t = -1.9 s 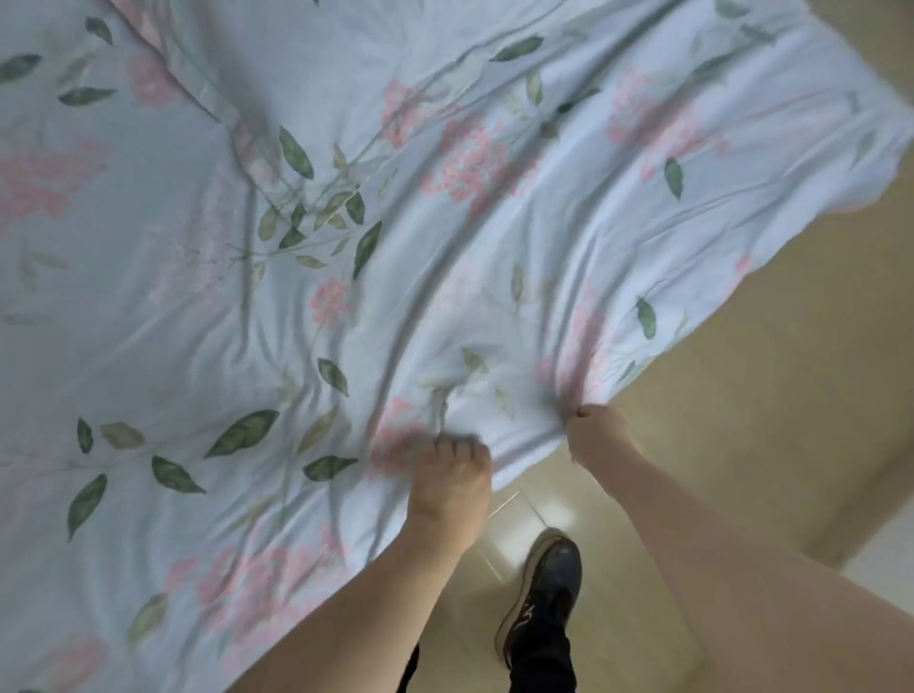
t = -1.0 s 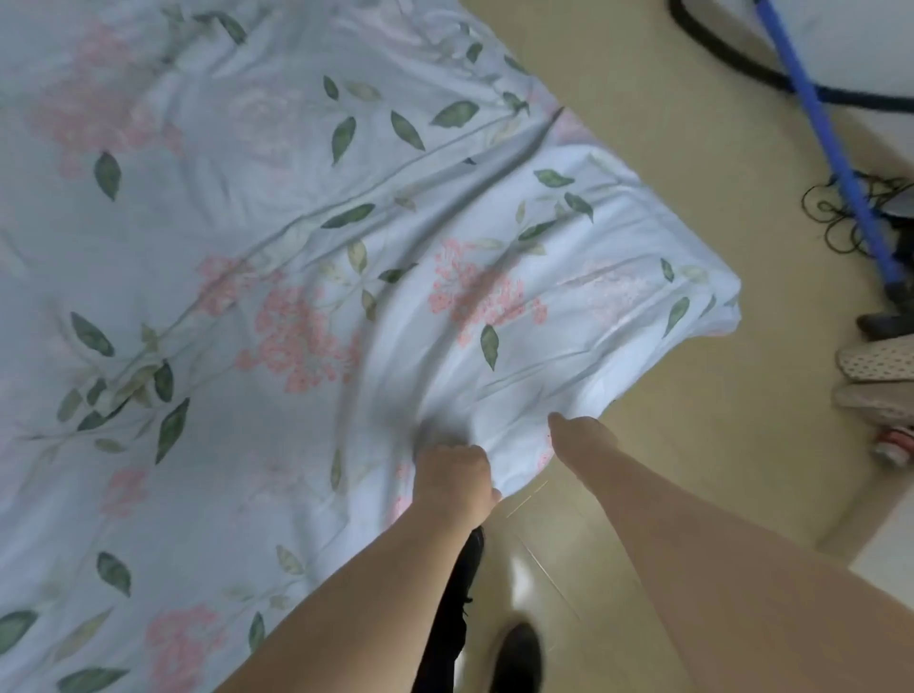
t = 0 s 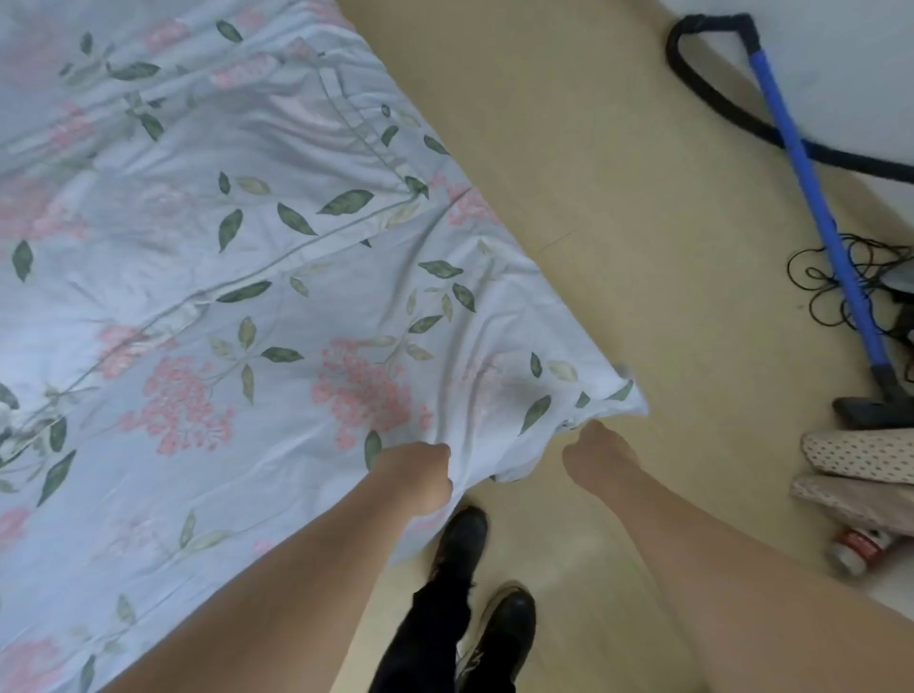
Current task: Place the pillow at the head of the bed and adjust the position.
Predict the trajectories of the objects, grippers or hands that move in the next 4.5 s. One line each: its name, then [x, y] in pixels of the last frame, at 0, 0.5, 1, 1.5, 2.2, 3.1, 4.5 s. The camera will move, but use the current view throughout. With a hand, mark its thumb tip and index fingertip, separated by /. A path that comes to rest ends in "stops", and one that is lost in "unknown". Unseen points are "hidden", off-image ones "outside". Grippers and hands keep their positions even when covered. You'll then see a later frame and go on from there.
floral bed sheet: [228, 372] [322, 347] [320, 314] outside stops
floral pillow: [164, 214] [164, 214] [164, 214] [164, 214] [171, 242] [260, 404] outside
left hand: [433, 466]/[431, 465] [493, 422]/[494, 408] [548, 405]/[547, 414] [354, 282]/[331, 274] [296, 212]/[280, 173] outside unknown
right hand: [579, 454]/[580, 442] [592, 378]/[582, 368] [641, 372]/[641, 362] [430, 247]/[407, 200] [423, 209]/[397, 154] [14, 215]/[4, 225] unknown

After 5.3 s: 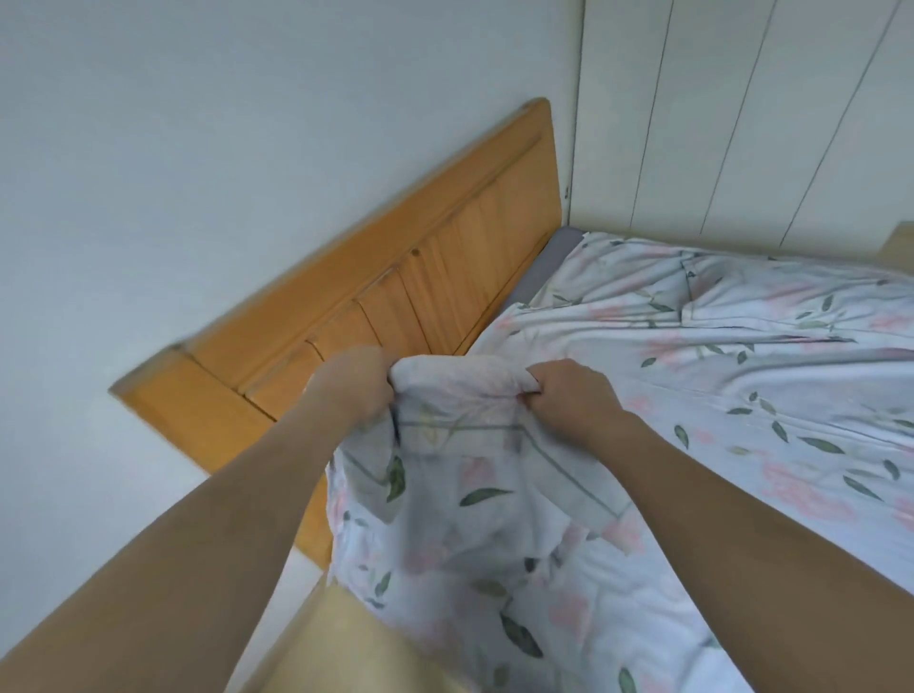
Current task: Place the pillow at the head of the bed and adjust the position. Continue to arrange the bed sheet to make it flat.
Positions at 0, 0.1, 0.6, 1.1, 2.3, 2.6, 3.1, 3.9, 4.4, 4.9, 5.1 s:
floral bed sheet: [743, 400] [743, 400] [743, 400] [743, 400] [743, 400] [743, 400] [816, 579] [777, 609] [815, 640] [900, 654] outside
floral pillow: [478, 493] [470, 454] [482, 360] [465, 485] [596, 439] stops
left hand: [380, 382]/[392, 388] [378, 342]/[392, 347] [389, 330]/[407, 300] [395, 495]/[395, 484] [467, 526]/[475, 502] [601, 616]/[606, 576] outside outside outside outside outside
right hand: [530, 389]/[531, 405] [524, 343]/[515, 354] [485, 354]/[482, 320] [451, 526]/[475, 513] [515, 575]/[538, 560] outside outside outside outside outside outside

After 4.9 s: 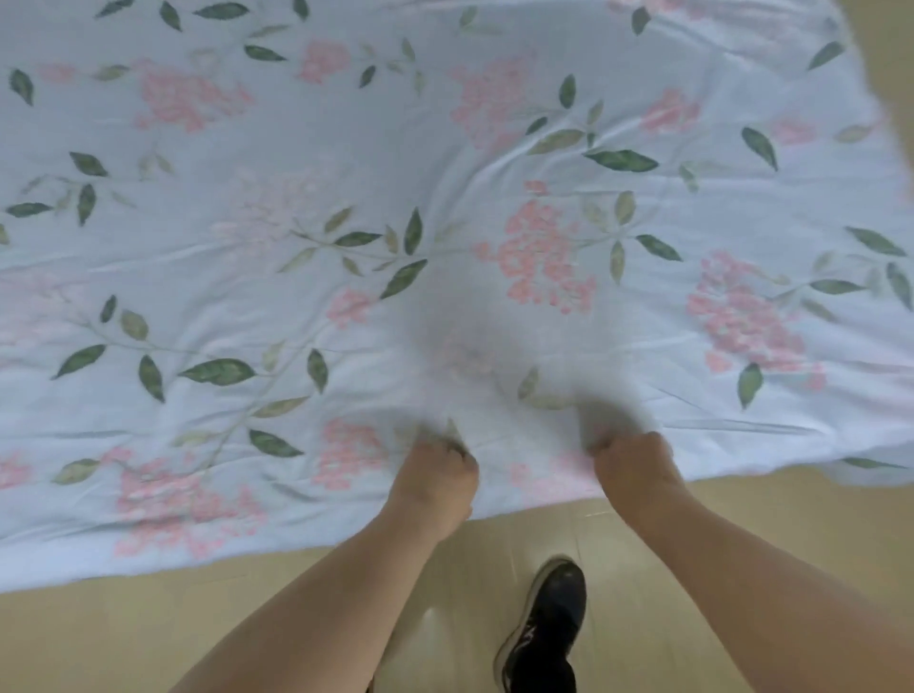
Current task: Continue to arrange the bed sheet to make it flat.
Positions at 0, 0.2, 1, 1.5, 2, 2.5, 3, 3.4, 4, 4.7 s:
floral bed sheet: [414, 243] [483, 254] [336, 97] stops
left hand: [450, 495]/[443, 473] [476, 490]/[477, 483] outside outside outside outside outside outside outside outside
right hand: [623, 468]/[606, 448] [648, 475]/[627, 459] outside outside outside outside outside outside outside outside

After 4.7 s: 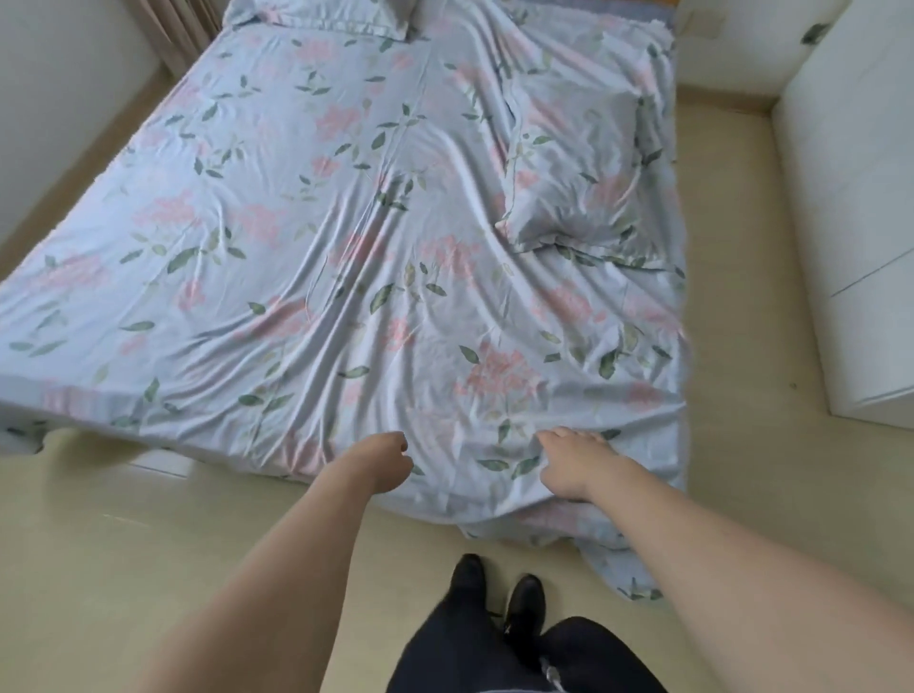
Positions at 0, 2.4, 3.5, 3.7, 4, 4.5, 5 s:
floral bed sheet: [371, 243] [586, 379] [301, 234] stops
left hand: [407, 453]/[405, 439] [679, 566]/[671, 570] outside outside/[890, 169] [879, 64]/[840, 76] outside outside
right hand: [548, 462]/[541, 435] [749, 556]/[742, 553] outside outside outside/[907, 79] outside outside

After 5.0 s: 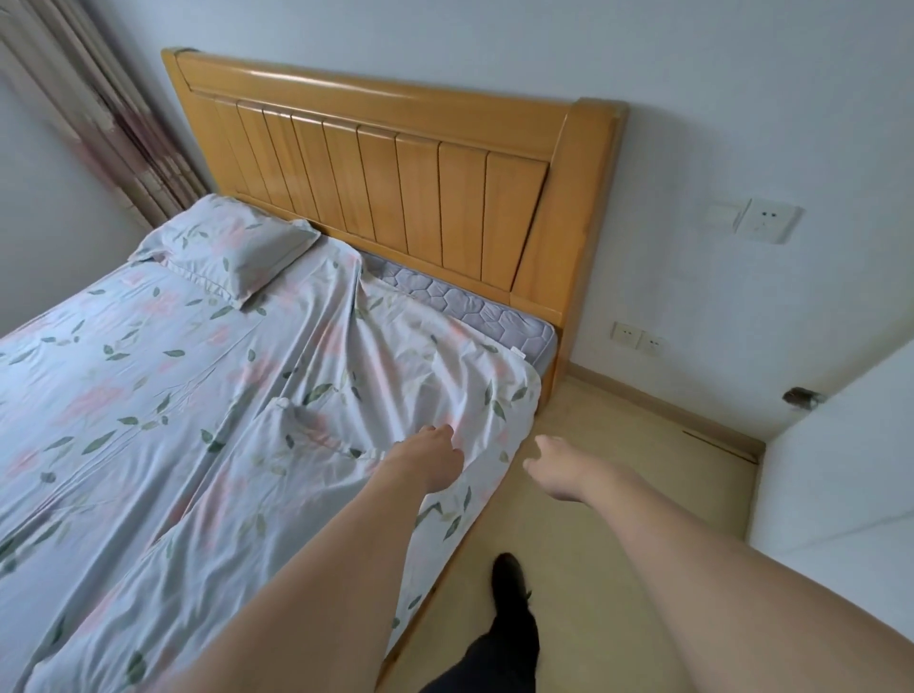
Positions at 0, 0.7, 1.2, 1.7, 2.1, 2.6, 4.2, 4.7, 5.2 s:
floral bed sheet: [200, 414] [200, 414] [200, 414] [435, 402] [446, 413] [477, 406] [411, 339] [401, 342] [414, 330]
left hand: [452, 445]/[448, 432] [505, 326]/[490, 326] [506, 374]/[491, 370] [506, 396]/[487, 384] [515, 423]/[500, 396] [538, 396]/[530, 404] [440, 306]/[441, 313] [431, 295]/[428, 295] [442, 281]/[446, 276]
right hand: [527, 451]/[537, 434] [566, 310]/[560, 312] [517, 350]/[511, 340] [514, 377]/[507, 359] [520, 369]/[522, 362] [543, 343]/[534, 340] [481, 312]/[478, 309] [468, 307]/[462, 303] [477, 297]/[470, 293]

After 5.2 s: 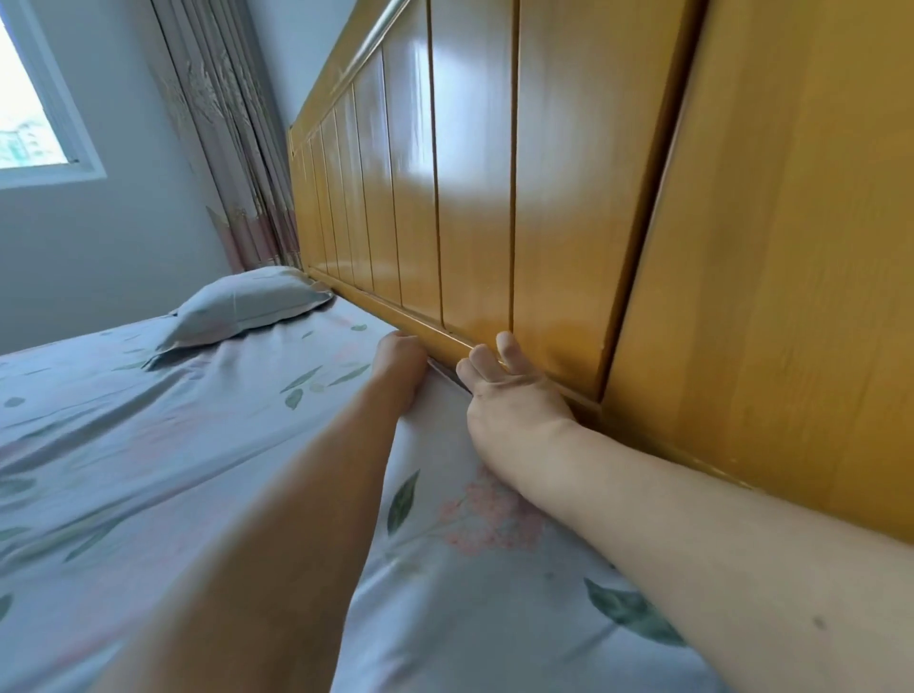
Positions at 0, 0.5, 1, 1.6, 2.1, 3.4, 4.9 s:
floral bed sheet: [243, 457] [284, 463] [290, 475] [302, 536] [289, 590] [330, 609] [12, 497]
left hand: [421, 355]/[436, 347] [454, 377]/[462, 384] [457, 393]/[453, 380] [550, 455]/[535, 450] [645, 578]/[695, 541] [711, 567]/[634, 499] [147, 488]/[157, 473]
right hand: [488, 412]/[481, 400] [500, 434]/[489, 403] [519, 465]/[496, 427] [806, 678]/[778, 641] outside outside [284, 443]/[312, 411]

